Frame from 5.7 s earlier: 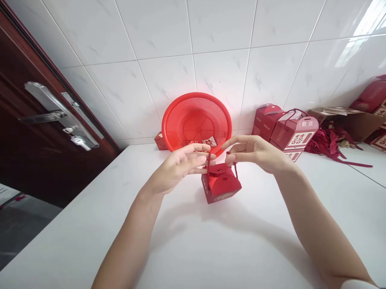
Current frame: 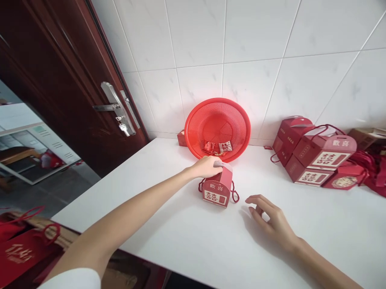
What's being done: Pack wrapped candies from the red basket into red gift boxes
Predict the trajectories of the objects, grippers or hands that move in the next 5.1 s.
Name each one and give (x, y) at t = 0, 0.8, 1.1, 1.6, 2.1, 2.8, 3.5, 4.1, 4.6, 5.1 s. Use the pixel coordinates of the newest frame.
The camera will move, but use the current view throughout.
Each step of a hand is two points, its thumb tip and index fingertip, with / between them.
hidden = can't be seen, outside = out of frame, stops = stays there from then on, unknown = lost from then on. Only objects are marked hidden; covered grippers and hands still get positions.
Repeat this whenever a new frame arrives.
left hand: (224, 171)/(225, 166) (226, 178)/(233, 172) (223, 189)/(237, 173) (220, 184)/(226, 169) (200, 186)/(209, 166) (202, 192)/(216, 161) (205, 184)/(213, 160) (211, 152)/(219, 150) (217, 150)/(221, 149) (221, 148)/(222, 144)
right hand: (252, 207)/(246, 206) (238, 176)/(232, 177) (226, 176)/(228, 186) (244, 182)/(242, 183) (243, 182)/(239, 182) (226, 194)/(231, 182) (232, 178)/(232, 166) (234, 165)/(237, 174) stops

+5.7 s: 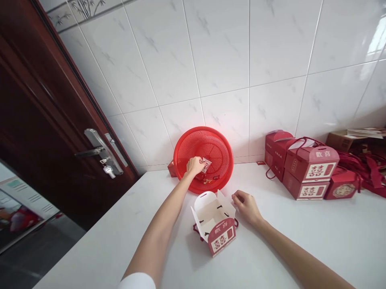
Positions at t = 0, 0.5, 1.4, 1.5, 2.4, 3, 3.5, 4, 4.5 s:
white and red candy packet: (205, 165) (189, 173) stops
bunch of small red wrapped candies: hidden (215, 174) (208, 177) (207, 178) (204, 182) (204, 182) (204, 182) (204, 182) hidden
left hand: (203, 163)/(203, 163) (215, 177)/(217, 172) (212, 169)/(213, 169) (211, 169)/(212, 170) (210, 168)/(209, 166) (214, 179)/(209, 162) (200, 177)/(201, 172) (206, 180)/(204, 175) (208, 183)/(210, 185)
right hand: (233, 195)/(234, 202) (233, 195)/(235, 203) (233, 195)/(235, 203) (232, 195)/(235, 203) (232, 196)/(236, 203) (222, 181)/(224, 183) (229, 164)/(233, 168) (229, 165)/(232, 170) (220, 176)/(231, 181)

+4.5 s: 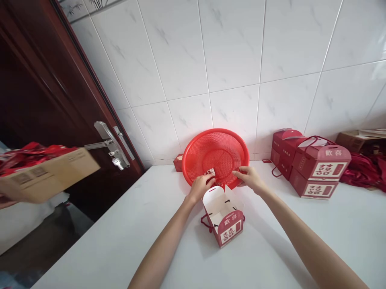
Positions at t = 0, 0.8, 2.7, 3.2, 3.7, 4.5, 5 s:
red plastic basket: (215, 160) (217, 174) stops
red and yellow snack packet: hidden (227, 180) (236, 160) (235, 162) (241, 157) (225, 186) (233, 177)
red wrapped candy: hidden hidden hidden hidden (227, 173) (194, 187) (228, 217)
left hand: (215, 178)/(217, 180) (223, 181)/(225, 186) (224, 191)/(231, 184) (223, 190)/(228, 193) (227, 176)/(229, 179) (202, 185)/(209, 183) (220, 202)/(224, 203)
right hand: (228, 171)/(239, 177) (242, 166)/(252, 176) (241, 154)/(240, 161) (239, 157)/(241, 162) (246, 152)/(245, 158) (223, 197)/(223, 195) (238, 183)/(235, 183)

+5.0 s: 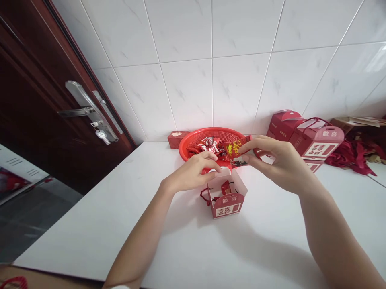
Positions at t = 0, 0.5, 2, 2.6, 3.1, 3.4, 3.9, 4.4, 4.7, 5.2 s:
red gift box with arched flaps and cream label: (226, 197) (226, 199) (227, 202) (228, 203) (227, 201) (226, 200) (228, 198) (233, 194) (233, 190) (258, 186)
red and yellow snack packet: (237, 150) (218, 183) hidden hidden hidden hidden hidden hidden hidden hidden
left hand: (220, 174)/(223, 176) (207, 194)/(220, 174) (229, 196)/(230, 168) (228, 194)/(222, 189) (228, 199)/(221, 196) (227, 197)/(223, 190) (230, 194)/(223, 185) (226, 166)/(226, 156) (238, 174)/(242, 153) (234, 168)/(234, 154)
right hand: (242, 155)/(239, 156) (226, 182)/(215, 191) (234, 210)/(240, 201) (244, 207)/(239, 191) (243, 203)/(242, 200) (242, 194)/(244, 192) (243, 174)/(244, 167) (240, 168)/(237, 163) (233, 172)/(237, 174) (272, 152)/(277, 160)

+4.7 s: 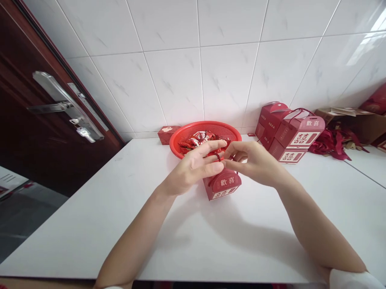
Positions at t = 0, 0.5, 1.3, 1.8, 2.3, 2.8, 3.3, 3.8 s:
red gift box with arched flaps and cream label: (222, 181) (246, 175) (320, 148) (318, 150) stops
left hand: (225, 165)/(230, 145) (223, 159)/(223, 147) (212, 157)/(213, 158) stops
right hand: (222, 164)/(226, 165) (258, 142)/(263, 150) (325, 124)/(326, 131) (319, 138)/(331, 138) unknown

